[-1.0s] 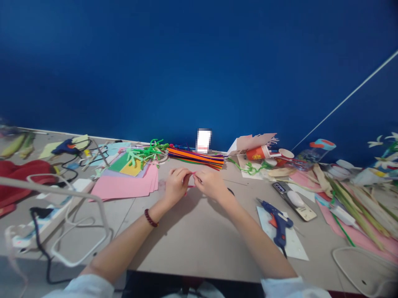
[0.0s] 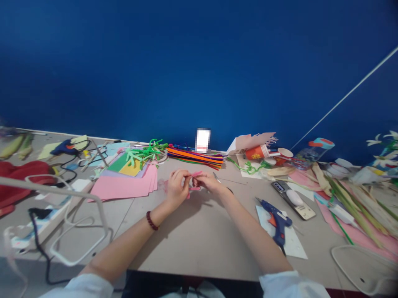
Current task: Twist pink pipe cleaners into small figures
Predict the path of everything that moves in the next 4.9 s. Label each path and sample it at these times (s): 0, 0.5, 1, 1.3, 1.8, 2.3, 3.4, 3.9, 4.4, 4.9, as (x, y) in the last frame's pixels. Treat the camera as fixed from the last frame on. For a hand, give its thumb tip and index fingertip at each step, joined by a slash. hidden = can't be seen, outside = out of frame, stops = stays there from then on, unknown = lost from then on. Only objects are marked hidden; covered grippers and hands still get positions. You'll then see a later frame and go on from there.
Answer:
left hand: (189, 176)/(190, 177) (187, 175)/(192, 176) (192, 178)/(195, 180) (195, 179)/(196, 180) (194, 179)/(196, 180) (195, 176)/(196, 175) (193, 177)/(196, 179) (195, 182)/(195, 186) (195, 182)/(195, 184) (192, 180)/(196, 181)
right hand: (192, 177)/(195, 183) (192, 178)/(192, 180) (195, 177)/(198, 180) (196, 176)/(199, 183) (196, 174)/(198, 174) (196, 175)/(193, 174) (199, 177)/(194, 174) (196, 180)/(193, 182) (195, 179)/(195, 182) (198, 179)/(197, 180)

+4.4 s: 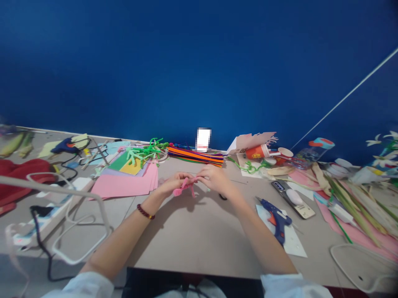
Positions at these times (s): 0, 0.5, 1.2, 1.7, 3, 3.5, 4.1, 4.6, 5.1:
pink pipe cleaner figure: (187, 185) (196, 181) (194, 178) (195, 178) (191, 173) (187, 169) stops
left hand: (196, 181)/(196, 183) (193, 178)/(196, 180) (191, 179)/(196, 178) (192, 181)/(196, 181) (191, 173)/(192, 171) (190, 169)/(188, 171) (190, 169)/(188, 167) (192, 170)/(191, 172) (189, 169)/(187, 168)
right hand: (196, 177)/(195, 181) (198, 178)/(198, 179) (197, 178)/(197, 181) (199, 180)/(199, 184) (199, 173)/(200, 177) (194, 176)/(192, 172) (195, 172)/(193, 168) (195, 171)/(191, 170) (194, 171)/(193, 165)

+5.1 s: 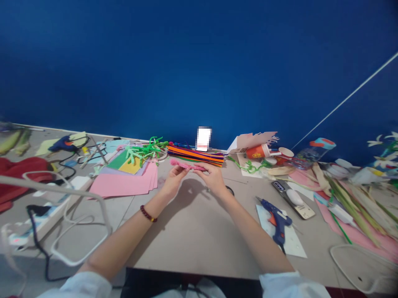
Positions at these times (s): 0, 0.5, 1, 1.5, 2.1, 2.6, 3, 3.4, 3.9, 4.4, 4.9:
pink pipe cleaner figure: (188, 166) (187, 170) (185, 174) (185, 174) (183, 173) (182, 175) (180, 175) (181, 170) stops
left hand: (189, 169)/(187, 168) (191, 171)/(192, 171) (191, 173)/(191, 173) (193, 173)/(193, 169) (192, 171)/(192, 171) (195, 173)/(194, 171) (192, 171)/(191, 171) (189, 169)/(189, 171) (186, 169)/(193, 167) (193, 171)/(192, 171) (195, 175)/(195, 176)
right hand: (194, 171)/(193, 165) (196, 170)/(194, 165) (196, 171)/(194, 171) (197, 170)/(196, 168) (202, 168)/(201, 166) (199, 170)/(197, 170) (198, 167)/(196, 167) (201, 167)/(199, 168) (202, 168)/(201, 170) (197, 173)/(194, 171) (198, 174)/(195, 175)

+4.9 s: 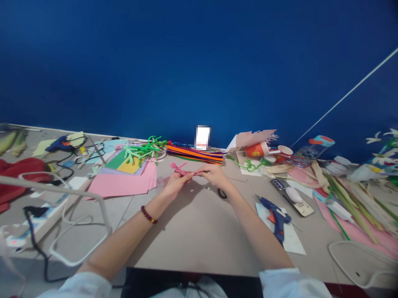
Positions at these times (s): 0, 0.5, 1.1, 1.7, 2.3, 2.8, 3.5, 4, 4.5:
pink pipe cleaner figure: (182, 171) (181, 172) (186, 167) (191, 169) (200, 162) (193, 177) (194, 182) (193, 182) (196, 184)
left hand: (195, 174)/(194, 176) (190, 169)/(190, 170) (191, 170)/(193, 170) (196, 175)/(196, 176) (177, 162)/(181, 164) (199, 179)/(198, 180) (198, 180)/(195, 184) stops
right hand: (197, 173)/(194, 174) (198, 170)/(194, 169) (202, 163)/(201, 160) (191, 173)/(193, 170) (203, 163)/(203, 164) (195, 175)/(195, 177) (218, 162)/(214, 155) (215, 155)/(214, 156) (216, 158)/(215, 159)

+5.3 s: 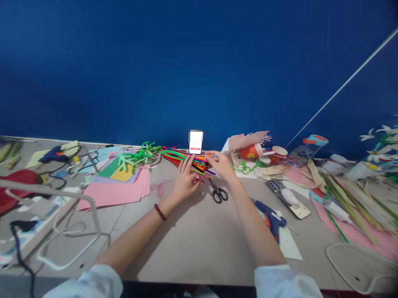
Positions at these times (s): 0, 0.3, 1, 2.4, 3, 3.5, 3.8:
pink pipe cleaner figure: (198, 178) (187, 175) (184, 177) (179, 177) (184, 178) stops
bundle of multicolored pipe cleaners: (188, 160) (184, 158) (182, 160) stops
left hand: (198, 178)/(198, 179) (192, 173)/(194, 172) (186, 172)/(189, 175) (184, 171)/(186, 165) (187, 173)/(190, 174) stops
right hand: (206, 157)/(205, 155) (201, 164)/(201, 161) (199, 165)/(200, 161) (189, 169)/(185, 168) (191, 168)/(187, 168) stops

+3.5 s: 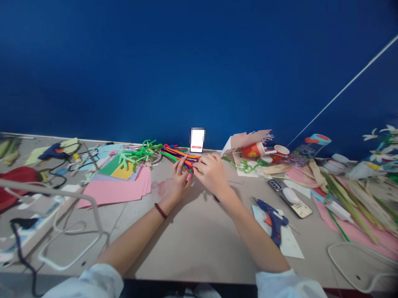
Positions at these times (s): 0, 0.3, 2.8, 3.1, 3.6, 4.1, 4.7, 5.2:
pink pipe cleaner figure: (188, 176) (188, 176) (200, 156) (194, 158) (194, 160) (190, 159) (190, 161) (193, 160)
single pink pipe cleaner: hidden hidden (284, 221) (249, 208) (232, 198) (221, 165) (217, 173) (216, 184)
left hand: (190, 173)/(193, 176) (190, 172)/(193, 175) (200, 152)/(201, 160) (192, 154)/(194, 160) (193, 156)/(196, 161) (188, 154)/(191, 158) (192, 161)/(191, 164) (193, 164)/(195, 162)
right hand: (195, 166)/(192, 169) (196, 166)/(191, 168) (308, 143)/(306, 145) (241, 140)/(238, 142) (199, 165)/(198, 164) (216, 158)/(213, 156) (207, 158)/(208, 159) (197, 162)/(201, 161)

